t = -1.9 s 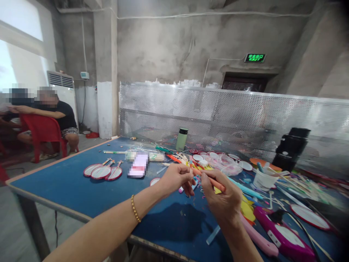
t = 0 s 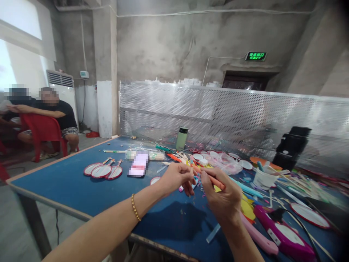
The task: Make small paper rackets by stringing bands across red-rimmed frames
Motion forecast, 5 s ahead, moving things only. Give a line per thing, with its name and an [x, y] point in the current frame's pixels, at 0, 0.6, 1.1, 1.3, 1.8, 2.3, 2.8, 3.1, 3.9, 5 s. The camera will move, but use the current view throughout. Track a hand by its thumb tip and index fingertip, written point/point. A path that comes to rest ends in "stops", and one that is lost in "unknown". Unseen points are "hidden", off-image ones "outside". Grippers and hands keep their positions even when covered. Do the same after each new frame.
orange pen-shaped tool: [211, 179] [211, 180] [211, 180] [210, 180] [213, 180] [213, 180] [213, 180] [212, 180] [207, 172] hidden
small pink-tipped stick: [191, 171] [191, 171] [191, 171] [191, 171] [191, 171] [191, 171] [191, 171] [191, 171] [183, 161] [189, 153]
left hand: [197, 178]/[195, 181] [197, 179]/[196, 181] [197, 178]/[195, 180] [197, 178]/[197, 179] [196, 178]/[197, 178] [197, 177]/[198, 178] [198, 177]/[197, 179] [198, 176]/[199, 177] [187, 169]/[188, 172] [191, 161]/[194, 163]
right hand: [203, 174]/[200, 174] [203, 174]/[200, 174] [203, 175]/[199, 175] [203, 175]/[200, 176] [204, 175]/[201, 176] [205, 174]/[201, 175] [205, 174]/[201, 176] [205, 174]/[201, 176] [203, 170]/[201, 162] [196, 190]/[196, 190]

